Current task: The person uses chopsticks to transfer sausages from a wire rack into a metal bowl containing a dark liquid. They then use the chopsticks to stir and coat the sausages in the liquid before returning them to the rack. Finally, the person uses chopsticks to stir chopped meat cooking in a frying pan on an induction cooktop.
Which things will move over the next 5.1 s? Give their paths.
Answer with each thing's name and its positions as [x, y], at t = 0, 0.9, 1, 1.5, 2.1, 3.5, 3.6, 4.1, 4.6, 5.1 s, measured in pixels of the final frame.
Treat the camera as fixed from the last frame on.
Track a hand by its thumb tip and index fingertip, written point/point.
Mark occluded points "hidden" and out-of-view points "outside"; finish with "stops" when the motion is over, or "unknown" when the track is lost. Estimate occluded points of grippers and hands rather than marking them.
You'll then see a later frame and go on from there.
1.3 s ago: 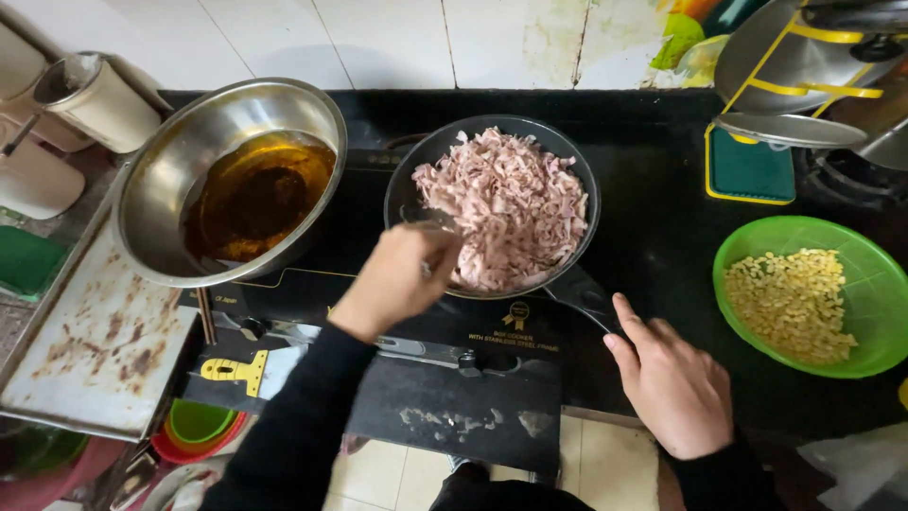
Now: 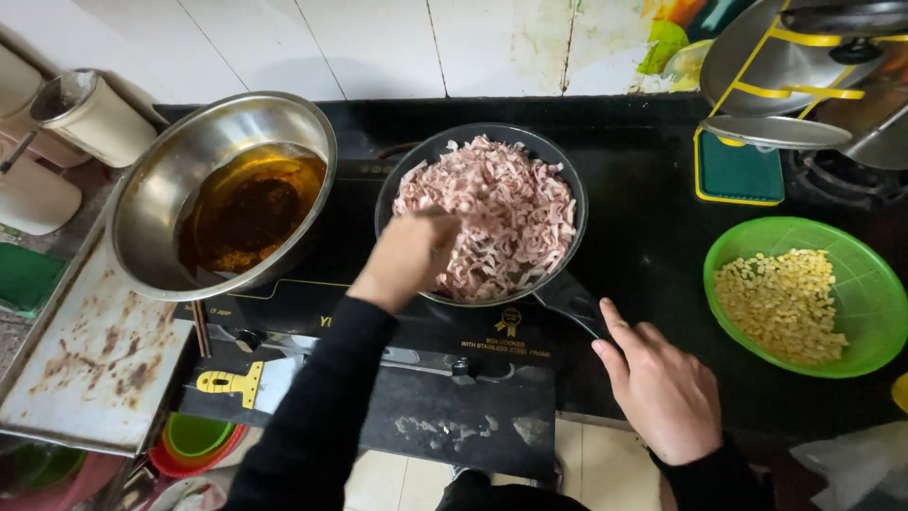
pair of brown wooden chopsticks: [443, 241] [463, 304] [432, 293] [442, 272] [453, 231] [465, 259] [479, 277] [491, 265] [466, 237] [432, 282]
left hand: [460, 235]/[464, 243] [472, 298]/[473, 315] [448, 291]/[446, 306] [458, 266]/[453, 282] [463, 220]/[462, 238] [467, 266]/[473, 283] [470, 287]/[466, 304] [500, 260]/[503, 272] [475, 233]/[471, 254] [444, 277]/[451, 290]

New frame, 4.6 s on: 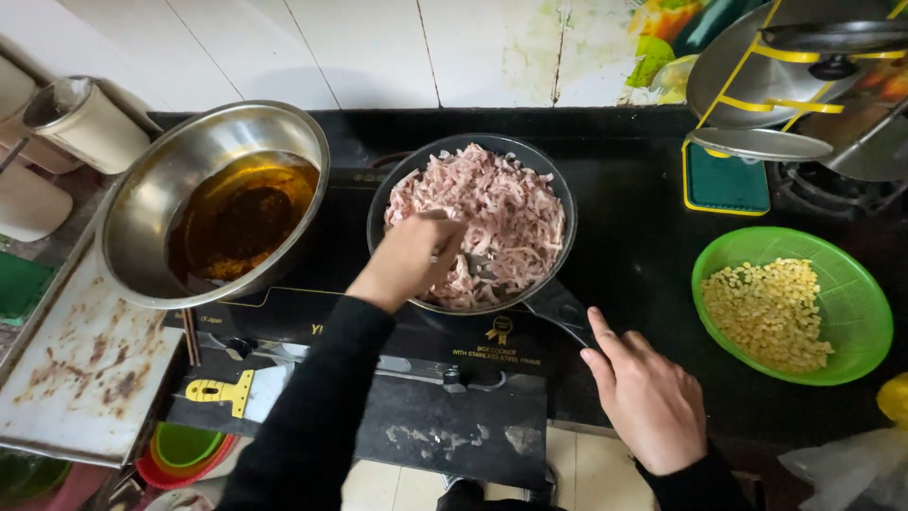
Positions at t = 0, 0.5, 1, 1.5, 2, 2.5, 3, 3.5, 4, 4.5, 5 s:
pair of brown wooden chopsticks: [444, 247] [406, 292] [417, 375] [483, 401] [529, 357] [475, 425] hidden hidden hidden hidden hidden
left hand: [459, 242]/[455, 263] [426, 286]/[433, 298] [432, 368]/[441, 351] [463, 437]/[460, 414] [531, 394]/[535, 361] [372, 510]/[374, 480] outside unknown
right hand: [584, 356]/[591, 312] [582, 356]/[587, 311] [582, 362]/[586, 313] [599, 375]/[608, 319] [653, 389]/[659, 355] outside/[410, 492] outside outside unknown

